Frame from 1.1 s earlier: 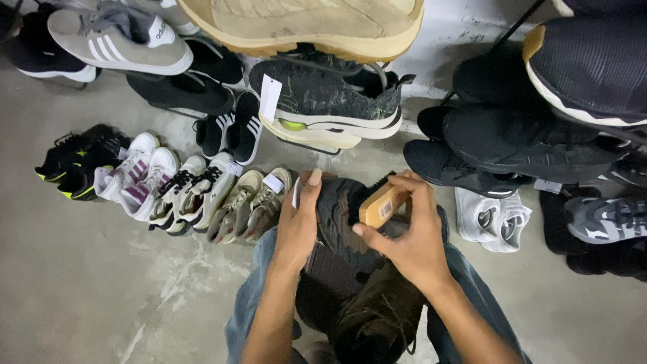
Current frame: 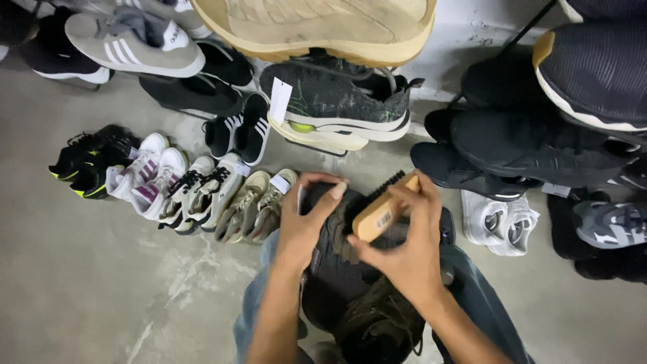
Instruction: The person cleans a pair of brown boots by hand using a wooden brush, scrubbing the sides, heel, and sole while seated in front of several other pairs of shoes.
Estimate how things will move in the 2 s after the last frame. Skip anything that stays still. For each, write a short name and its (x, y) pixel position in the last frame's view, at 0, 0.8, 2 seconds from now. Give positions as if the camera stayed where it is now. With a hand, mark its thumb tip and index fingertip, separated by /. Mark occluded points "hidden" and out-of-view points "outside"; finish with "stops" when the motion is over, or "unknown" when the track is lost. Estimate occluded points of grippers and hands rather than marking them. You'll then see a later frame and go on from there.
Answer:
wooden shoe brush: (385, 207) (363, 234) (351, 231)
left hand: (340, 188)/(338, 187) (349, 201)/(344, 182) (331, 187)/(331, 182)
right hand: (352, 238)/(390, 189) (332, 276)/(374, 214) (327, 273)/(354, 218)

